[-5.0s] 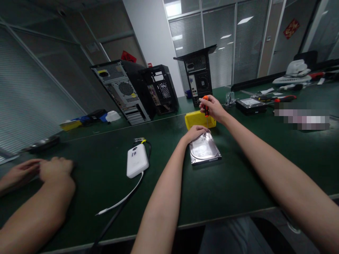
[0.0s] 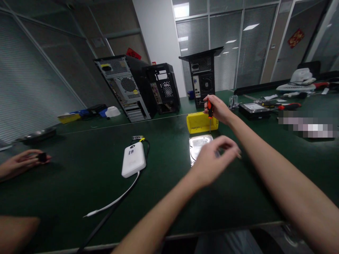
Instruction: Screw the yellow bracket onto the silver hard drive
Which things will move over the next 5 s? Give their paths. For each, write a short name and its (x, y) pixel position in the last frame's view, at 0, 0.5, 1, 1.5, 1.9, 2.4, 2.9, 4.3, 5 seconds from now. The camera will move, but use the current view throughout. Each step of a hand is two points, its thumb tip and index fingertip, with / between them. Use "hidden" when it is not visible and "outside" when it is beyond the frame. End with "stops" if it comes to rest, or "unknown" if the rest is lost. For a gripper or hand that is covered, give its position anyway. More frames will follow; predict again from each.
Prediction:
left hand: (223, 145)/(224, 146) (207, 136)/(209, 137) (208, 135)/(210, 136) unknown
right hand: (209, 97)/(206, 101) (207, 99)/(207, 102) (203, 103)/(202, 104) (204, 104)/(199, 103) (204, 106)/(198, 100) (202, 106)/(198, 97) (203, 110)/(196, 103) (203, 103)/(196, 98) (205, 106)/(197, 101)

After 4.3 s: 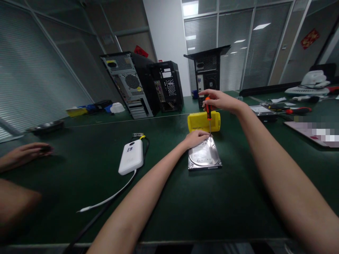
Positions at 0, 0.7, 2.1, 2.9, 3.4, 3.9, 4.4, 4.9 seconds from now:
right hand: (205, 103)/(198, 97) (206, 106)/(198, 100) (202, 108)/(207, 102) (203, 103)/(203, 102) (206, 102)/(201, 100) (205, 103)/(201, 102) stops

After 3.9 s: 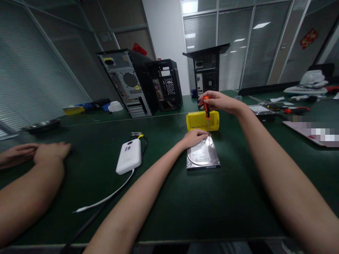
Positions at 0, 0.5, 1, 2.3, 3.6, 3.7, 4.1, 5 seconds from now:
left hand: (208, 135)/(210, 135) (208, 135)/(210, 135) (208, 136)/(210, 135) (208, 135)/(209, 135) (208, 134)/(208, 134) (206, 131)/(206, 131) (213, 176)/(199, 133) (221, 158)/(216, 138)

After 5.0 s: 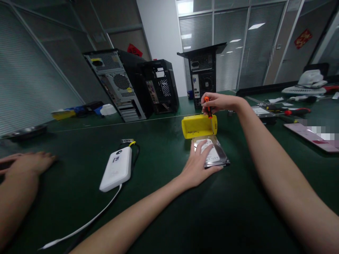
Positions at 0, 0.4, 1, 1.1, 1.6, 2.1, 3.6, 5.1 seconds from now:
orange and black screwdriver: (209, 113) (214, 112) (213, 111) (214, 112) (216, 110) (215, 111) stops
left hand: (222, 170)/(215, 146) (222, 169)/(217, 147) (210, 139)/(210, 135) (210, 133)/(211, 132) (209, 135)/(214, 132) (209, 136)/(214, 133) (207, 137)/(213, 135) (206, 136)/(212, 134)
right hand: (203, 107)/(202, 105) (210, 107)/(208, 105) (209, 109)/(208, 106) (210, 108)/(208, 105) (212, 106)/(209, 105) (212, 108)/(211, 107) (206, 102)/(213, 108) (210, 106)/(206, 103)

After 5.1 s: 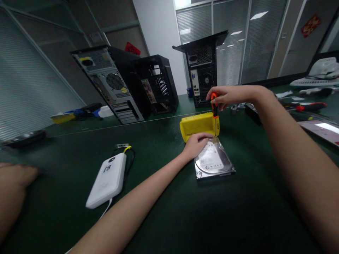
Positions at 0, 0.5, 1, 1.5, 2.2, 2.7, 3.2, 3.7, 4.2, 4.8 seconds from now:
left hand: (208, 139)/(214, 137) (208, 139)/(214, 137) (208, 139)/(215, 137) (208, 139)/(214, 137) (208, 139)/(214, 137) (212, 139)/(215, 136) (219, 139)/(217, 136) stops
right hand: (211, 105)/(206, 102) (205, 109)/(208, 106) (204, 108)/(204, 103) (208, 99)/(210, 106) (204, 106)/(208, 107) (205, 98)/(210, 106) (206, 101)/(206, 103) (207, 102)/(217, 105) (207, 102)/(219, 106) (203, 99)/(217, 98)

